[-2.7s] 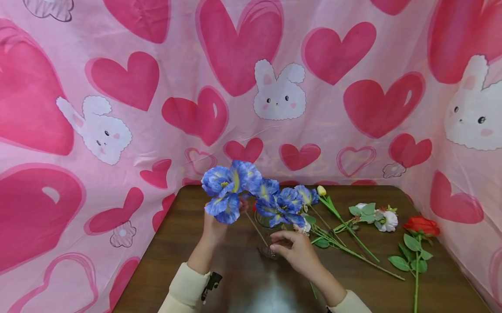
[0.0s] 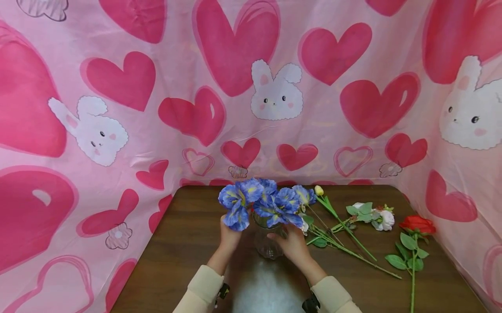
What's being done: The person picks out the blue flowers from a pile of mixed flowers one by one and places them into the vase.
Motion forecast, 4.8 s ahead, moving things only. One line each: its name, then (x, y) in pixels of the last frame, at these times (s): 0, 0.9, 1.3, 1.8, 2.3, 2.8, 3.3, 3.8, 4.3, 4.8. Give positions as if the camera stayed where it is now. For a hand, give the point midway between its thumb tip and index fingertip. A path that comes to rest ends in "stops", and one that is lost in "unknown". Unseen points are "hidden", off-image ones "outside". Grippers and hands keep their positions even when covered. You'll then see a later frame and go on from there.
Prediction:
right hand: (273, 233) (273, 232) (273, 231) (273, 231) (273, 230) (273, 232) (273, 231) (274, 230) (300, 223) (335, 228)

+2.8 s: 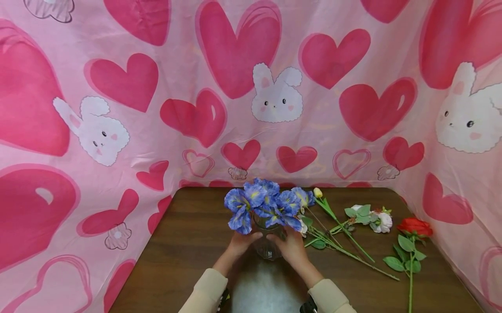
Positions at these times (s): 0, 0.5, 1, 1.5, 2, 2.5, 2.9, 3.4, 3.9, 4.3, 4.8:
blue iris flower: (303, 197) (303, 197) (303, 197) (303, 197) (303, 197) (303, 197) (302, 197) (304, 198) (306, 189) (313, 178) (311, 159)
right hand: (272, 233) (273, 232) (273, 231) (299, 224) (334, 229) (335, 237) (334, 239) (337, 240) (339, 237) (341, 229) (335, 216)

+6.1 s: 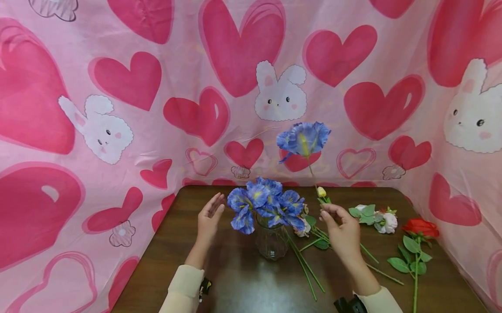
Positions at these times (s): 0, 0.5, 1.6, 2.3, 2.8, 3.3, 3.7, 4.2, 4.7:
blue iris flower: (303, 140) (289, 142) (255, 175) (251, 176) (246, 177) (248, 183) (256, 198) (262, 212) hidden
left hand: (221, 201) (232, 191) (263, 198) (259, 197) (252, 196) (247, 200) (253, 214) (261, 225) unknown
right hand: (324, 210) (311, 216) (285, 240) (280, 245) (280, 250) (283, 243) (280, 236) (275, 228) unknown

